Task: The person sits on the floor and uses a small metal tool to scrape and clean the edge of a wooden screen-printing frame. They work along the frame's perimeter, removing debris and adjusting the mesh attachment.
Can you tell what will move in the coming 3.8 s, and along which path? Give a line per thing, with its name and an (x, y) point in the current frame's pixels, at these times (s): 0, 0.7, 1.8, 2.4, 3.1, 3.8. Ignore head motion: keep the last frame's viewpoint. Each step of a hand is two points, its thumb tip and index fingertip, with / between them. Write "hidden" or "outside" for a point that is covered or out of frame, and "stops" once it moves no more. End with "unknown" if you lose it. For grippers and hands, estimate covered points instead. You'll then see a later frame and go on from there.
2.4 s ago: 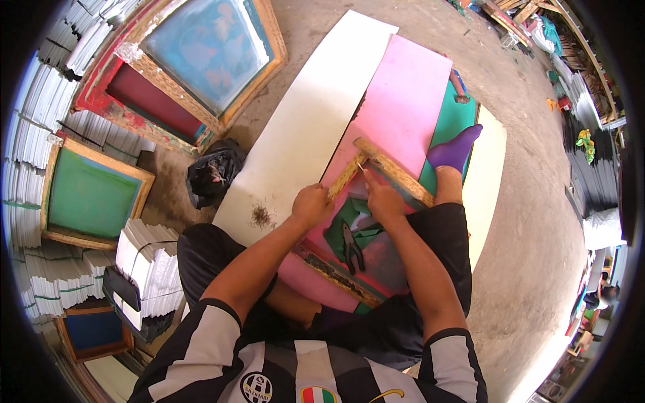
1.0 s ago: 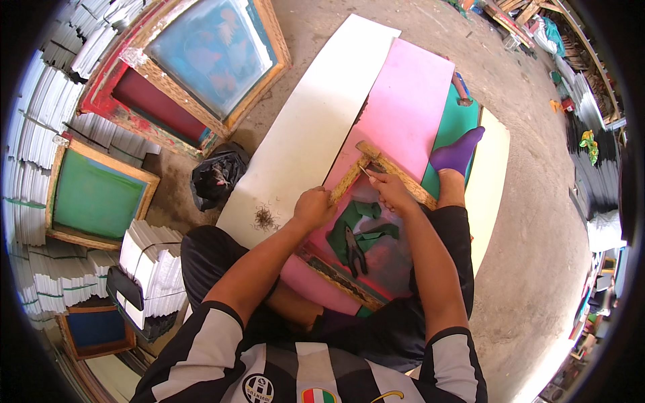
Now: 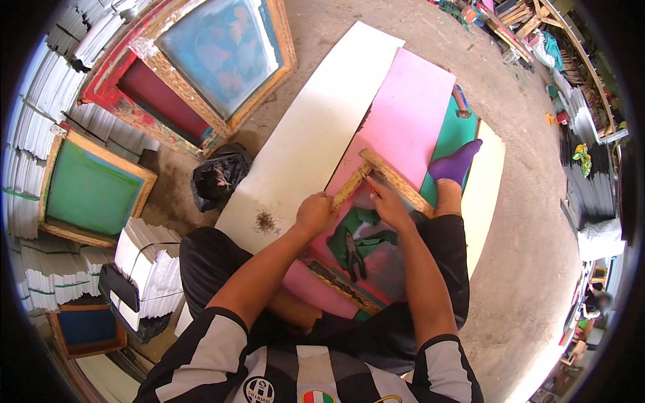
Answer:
wooden screen-printing frame with reddish-grey mesh: (372, 235) (370, 235) (365, 235) (364, 236) stops
left hand: (336, 212)/(328, 206) (347, 204)/(335, 199) (342, 200)/(328, 194) (339, 202)/(326, 195) (333, 202)/(319, 195) (334, 203)/(320, 195)

